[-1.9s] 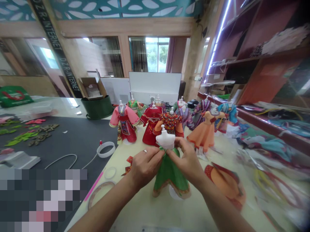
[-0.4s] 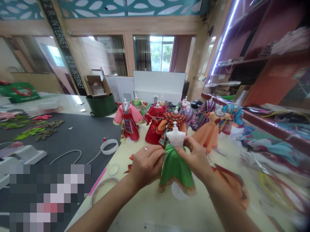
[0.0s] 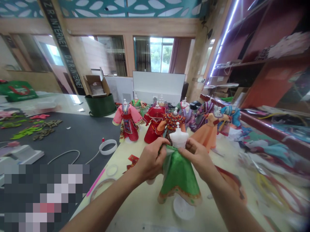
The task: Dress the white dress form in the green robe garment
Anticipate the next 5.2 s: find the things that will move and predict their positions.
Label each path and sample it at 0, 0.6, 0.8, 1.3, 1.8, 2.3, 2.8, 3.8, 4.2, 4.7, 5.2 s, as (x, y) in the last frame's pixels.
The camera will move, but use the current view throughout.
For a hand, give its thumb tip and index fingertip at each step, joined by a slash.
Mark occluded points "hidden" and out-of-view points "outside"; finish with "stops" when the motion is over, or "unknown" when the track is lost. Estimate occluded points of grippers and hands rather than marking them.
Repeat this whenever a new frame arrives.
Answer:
white miniature dress form: (179, 140) (188, 148) (191, 149) (191, 150) (194, 150) (187, 152) (176, 149) (179, 150) (174, 148) (180, 150) (175, 148)
green robe with gold trim: (179, 175) (187, 188) (189, 182) (191, 181) (194, 189) (194, 195) (182, 189) (185, 183) (178, 173) (182, 179) (182, 173)
left hand: (165, 148)/(170, 146) (164, 153)/(168, 146) (178, 179)/(177, 173) (202, 205)/(206, 214) (180, 178)/(177, 174) (186, 183)/(190, 177) (176, 174)/(177, 167) (172, 175)/(173, 167) (171, 173)/(172, 168) (175, 177)/(173, 168) (171, 173)/(174, 172)
right hand: (178, 148)/(177, 141) (188, 158)/(183, 154) (190, 156)/(185, 152) (191, 159)/(186, 153) (195, 160)/(191, 154) (191, 161)/(185, 154) (194, 169)/(187, 161) (202, 170)/(202, 175) (178, 191)/(179, 190) (188, 184)/(190, 194) (199, 180)/(200, 190)

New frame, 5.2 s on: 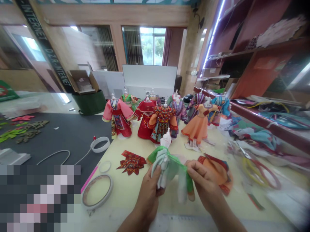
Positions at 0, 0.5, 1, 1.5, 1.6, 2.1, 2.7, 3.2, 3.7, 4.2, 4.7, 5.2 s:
white miniature dress form: (166, 140) (162, 140) (166, 140) (175, 144) (175, 144) (180, 147) (181, 147) (180, 145) (180, 144) (179, 143) stops
green robe with gold trim: (172, 164) (171, 171) (169, 166) (173, 185) (173, 186) (174, 183) (175, 183) (174, 182) (174, 181) stops
left hand: (162, 164)/(165, 163) (159, 164)/(162, 167) (162, 166)/(165, 168) (163, 171)/(169, 172) (164, 172)/(169, 172) (149, 163)/(153, 171) (148, 154)/(151, 156) (152, 163)/(151, 144) (150, 163)/(158, 156) (150, 177)/(160, 171) (151, 174)/(158, 173) (153, 175)/(162, 171)
right hand: (187, 168)/(188, 177) (174, 188)/(176, 199) (172, 190)/(164, 182) (177, 159)/(175, 145) (173, 161)/(173, 145) (175, 165)/(177, 147) (177, 164)/(176, 146) (175, 162)/(175, 144) (175, 159)/(176, 143) stops

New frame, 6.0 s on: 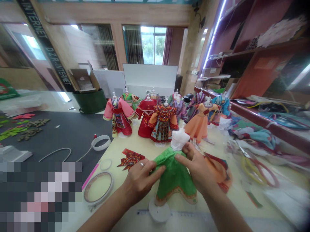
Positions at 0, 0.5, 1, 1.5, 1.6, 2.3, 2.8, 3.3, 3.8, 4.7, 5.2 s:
white miniature dress form: (179, 140) (179, 139) (172, 142) (166, 137) (165, 136) (156, 134) (157, 136) (157, 137) (161, 138) (164, 145) (164, 145)
green robe with gold trim: (174, 175) (174, 172) (167, 178) (162, 166) (162, 166) (164, 170) (156, 168) (156, 170) (161, 175) (166, 175) (162, 177)
left hand: (155, 170)/(163, 167) (161, 184)/(165, 179) (168, 156)/(172, 147) (165, 147)/(164, 138) (166, 145)/(163, 137) (159, 142)/(157, 133) (161, 147)/(158, 134) (168, 145)/(166, 126) (173, 146)/(171, 130) (159, 161)/(160, 150) (154, 157)/(155, 159)
right hand: (175, 154)/(176, 141) (175, 153)/(177, 141) (171, 163)/(176, 144) (177, 172)/(176, 167) (168, 173)/(166, 169) (179, 164)/(178, 162) (165, 161)/(165, 162) (169, 161)/(168, 163) (170, 156)/(168, 158) (172, 150)/(170, 152) (170, 153)/(169, 153)

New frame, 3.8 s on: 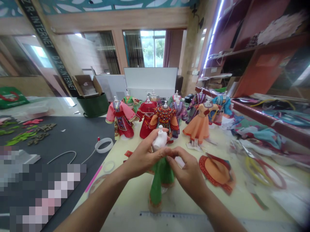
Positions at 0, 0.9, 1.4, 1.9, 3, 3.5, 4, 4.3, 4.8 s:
white miniature dress form: (160, 140) (164, 146) (163, 146) (168, 145) (169, 144) (168, 143) (165, 142) (165, 142) (168, 142)
green robe with gold trim: (161, 176) (166, 176) (161, 178) (161, 182) (165, 180) (164, 175) (164, 171) (165, 170) (164, 177)
left hand: (172, 147)/(170, 131) (159, 162)/(160, 151) (154, 159)/(155, 160) (154, 162)/(154, 166) (159, 167)/(162, 166) (153, 158)/(156, 159) (165, 154)/(165, 143) (167, 155)/(168, 143) (170, 154)/(171, 149)
right hand: (169, 157)/(168, 159) (171, 151)/(170, 153) (170, 154)/(169, 154) (170, 155)/(169, 150) (166, 157)/(168, 148) (167, 156)/(167, 147) (171, 156)/(170, 147) (170, 163)/(170, 164) (176, 162)/(174, 165)

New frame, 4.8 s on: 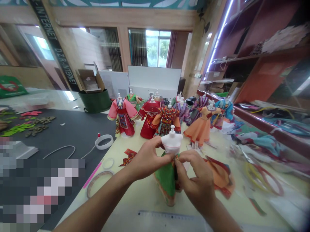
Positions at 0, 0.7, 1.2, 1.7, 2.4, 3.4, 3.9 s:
white miniature dress form: (172, 142) (174, 143) (178, 143) (177, 144) (178, 144) (182, 141) (180, 143)
green robe with gold trim: (168, 177) (173, 174) (178, 178) (178, 179) (177, 179) (177, 174) (175, 177)
left hand: (173, 155)/(175, 149) (175, 155)/(177, 147) (179, 155)/(176, 147) (170, 161)/(176, 158) (172, 165)/(176, 162) (172, 158)/(178, 158) (173, 157)/(178, 158)
right hand: (180, 162)/(178, 166) (185, 167)/(184, 172) (184, 162)/(182, 164) (183, 163)/(177, 165) (182, 166)/(176, 158) (185, 158)/(182, 156) (186, 159)/(184, 155)

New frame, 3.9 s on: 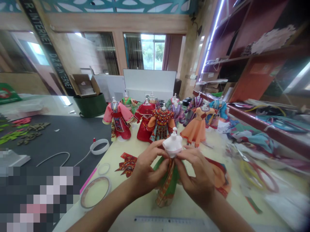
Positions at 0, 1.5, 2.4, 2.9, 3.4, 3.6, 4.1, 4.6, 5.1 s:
white miniature dress form: (173, 145) (170, 148) (164, 148) (167, 149) (166, 147) (168, 148) (170, 149) (171, 152) (174, 150)
green robe with gold trim: (168, 180) (171, 178) (170, 184) (172, 185) (170, 187) (171, 187) (177, 183) (173, 189) (175, 189)
left hand: (166, 159)/(171, 160) (161, 161)/(163, 160) (165, 159)/(159, 143) (169, 159)/(166, 142) (170, 158)/(167, 142) (171, 159)/(167, 142) (171, 161)/(169, 143) (173, 164)/(170, 144) (175, 161)/(174, 145)
right hand: (179, 161)/(176, 157) (175, 154)/(175, 145) (172, 160)/(172, 160) (176, 158)/(177, 164) (177, 158)/(177, 165) (176, 163)/(176, 167) (181, 164)/(181, 169) (177, 165)/(179, 169) (180, 166)/(179, 170)

